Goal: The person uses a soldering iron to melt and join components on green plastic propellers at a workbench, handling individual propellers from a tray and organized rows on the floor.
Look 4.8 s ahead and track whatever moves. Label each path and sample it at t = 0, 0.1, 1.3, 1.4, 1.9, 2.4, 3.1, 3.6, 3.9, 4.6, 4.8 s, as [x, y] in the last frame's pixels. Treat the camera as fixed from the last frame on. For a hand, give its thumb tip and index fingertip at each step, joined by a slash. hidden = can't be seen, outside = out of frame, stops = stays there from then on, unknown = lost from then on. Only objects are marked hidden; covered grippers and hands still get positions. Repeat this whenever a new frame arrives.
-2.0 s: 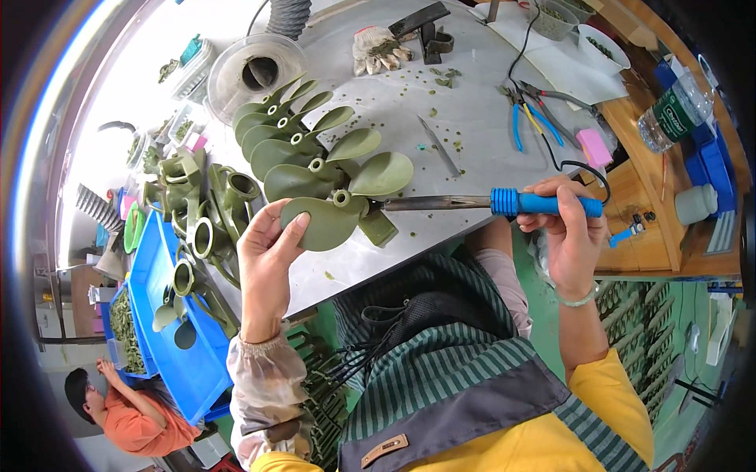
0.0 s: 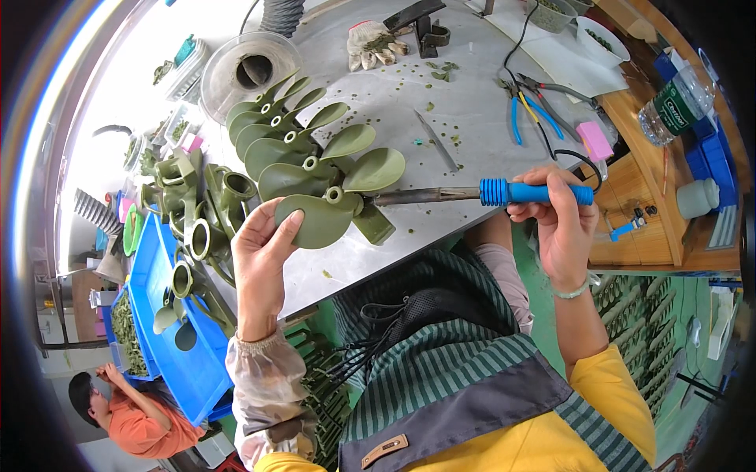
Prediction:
blue-handled soldering iron: [476, 194] [476, 194] [475, 201] [475, 203] [471, 187] [477, 203] [487, 189] [529, 145] [497, 24] [449, 8] [441, 4]
right hand: [557, 176]/[533, 180] [557, 177]/[532, 182] [557, 182]/[531, 188] [558, 185]/[532, 190] [552, 175]/[526, 178] [558, 184]/[534, 189] [567, 175]/[543, 178] [602, 141]/[582, 140] [553, 23]/[538, 26] outside/[480, 3] [500, 20]/[493, 32]

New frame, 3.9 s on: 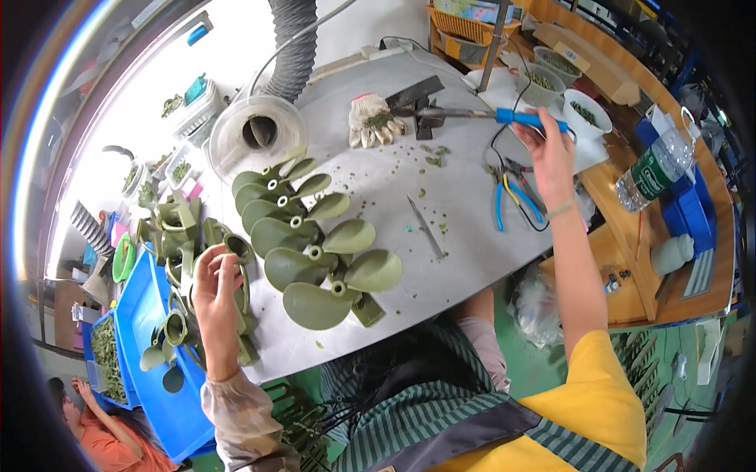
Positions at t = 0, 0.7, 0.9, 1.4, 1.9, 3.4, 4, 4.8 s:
blue-handled soldering iron: [490, 114] [446, 86] [440, 84] stops
green base with row of propellers: [307, 236] [307, 236] [314, 231] [301, 250] [305, 251] [381, 249] [577, 436] [548, 454]
green two-blade propeller: [338, 288] [338, 288] [344, 292] [373, 227] [363, 193] [419, 293] outside [535, 469]
left hand: [229, 263]/[226, 246] [216, 216]/[227, 210] [233, 196]/[237, 184] [251, 298]/[241, 282] [269, 309]/[263, 293] [348, 322]/[354, 306] [459, 297]/[471, 258] [535, 314]/[544, 275]
right hand: [542, 112]/[527, 114] [479, 71]/[475, 81] [493, 107]/[485, 117] [511, 256]/[501, 263] [465, 312]/[455, 318] [396, 311]/[407, 296] [547, 465]/[552, 465] [535, 460]/[535, 466]

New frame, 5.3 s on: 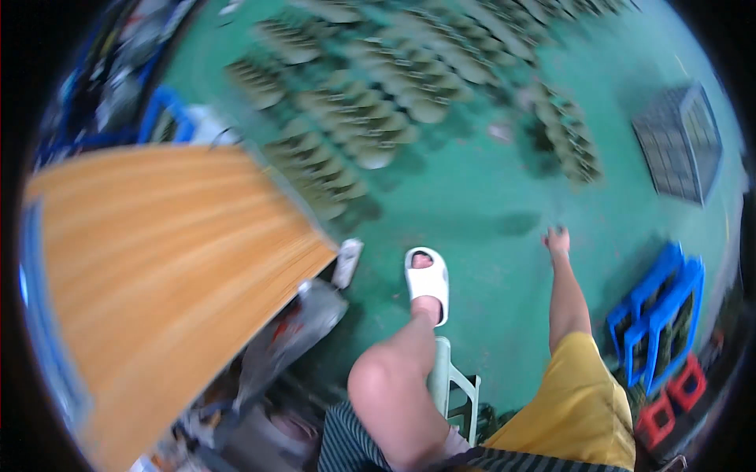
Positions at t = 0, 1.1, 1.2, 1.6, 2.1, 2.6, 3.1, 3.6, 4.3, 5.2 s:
right hand: [552, 227]/[560, 224] outside outside outside outside outside outside outside outside outside

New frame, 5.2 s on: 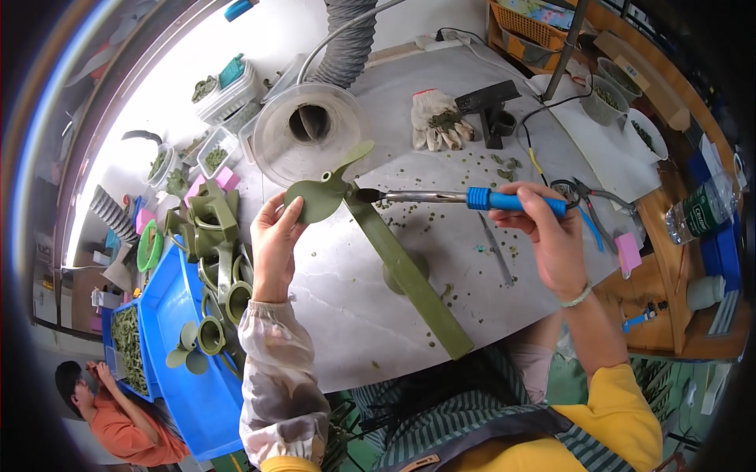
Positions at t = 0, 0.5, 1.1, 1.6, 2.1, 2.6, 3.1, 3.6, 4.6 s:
blue-handled soldering iron: [463, 197] [433, 198] [431, 197] [430, 196] [430, 193] [429, 199] [431, 191] [430, 200] [430, 199]
right hand: [531, 192]/[510, 189] [495, 195]/[476, 191] unknown

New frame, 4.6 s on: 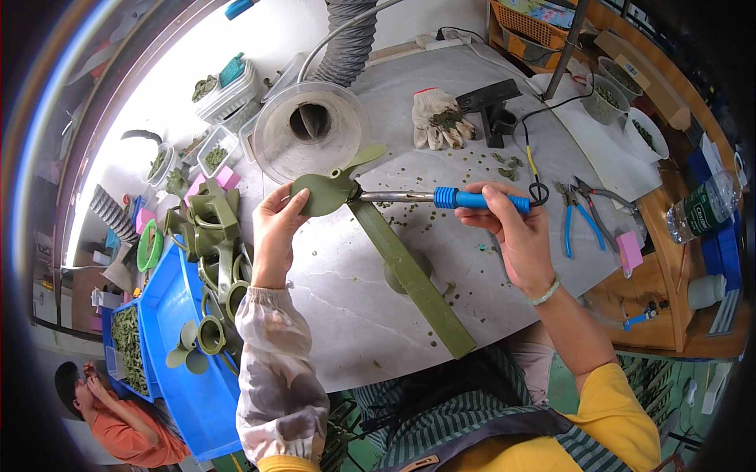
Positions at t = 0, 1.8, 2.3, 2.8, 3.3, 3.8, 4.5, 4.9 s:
blue-handled soldering iron: [431, 197] [472, 186] [497, 195] [462, 191] [423, 160] [487, 217] [461, 226] [457, 222]
green two-blade propeller: [184, 347] [184, 347] [184, 347] [184, 351] [158, 352] [319, 237] [350, 198] [348, 194]
left hand: [304, 191]/[305, 183] [307, 192]/[309, 183] [257, 257]/[225, 228] [188, 364]/[186, 362] [155, 382]/[150, 372] [277, 267]/[282, 248] [313, 216]/[318, 205] [311, 212]/[318, 202]
right hand: [494, 192]/[474, 188] [538, 182]/[517, 180] [562, 187]/[543, 182] [535, 170]/[514, 172] [481, 110]/[468, 128] [562, 199]/[537, 201] [526, 223]/[505, 222] [521, 218]/[499, 217]

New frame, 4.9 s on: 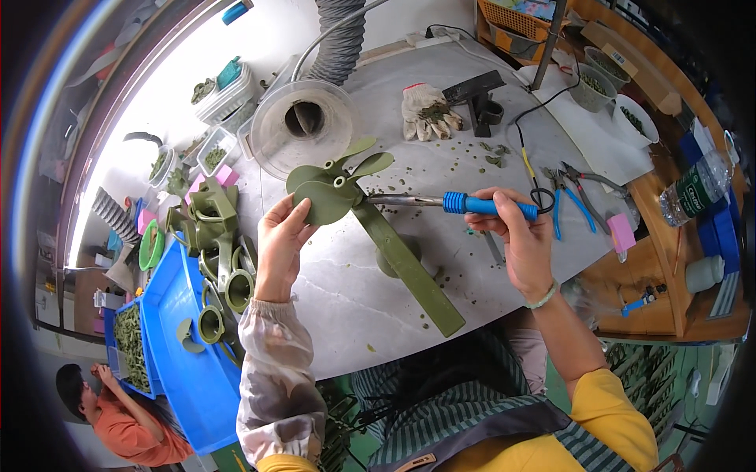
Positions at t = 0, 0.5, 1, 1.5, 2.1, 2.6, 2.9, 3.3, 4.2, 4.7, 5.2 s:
blue-handled soldering iron: [441, 202] [440, 205] [442, 198] [440, 203] [442, 194] [440, 199] [439, 201] [441, 191] [441, 196] [451, 188] [474, 186]
right hand: [502, 195]/[481, 196] [501, 199]/[481, 200] [503, 192]/[481, 194] [501, 196]/[479, 197] [502, 190]/[481, 190] [502, 191]/[480, 194] [501, 190]/[480, 194] [500, 183]/[481, 185] [502, 186]/[480, 188] [515, 178]/[494, 180] [542, 169]/[521, 173]

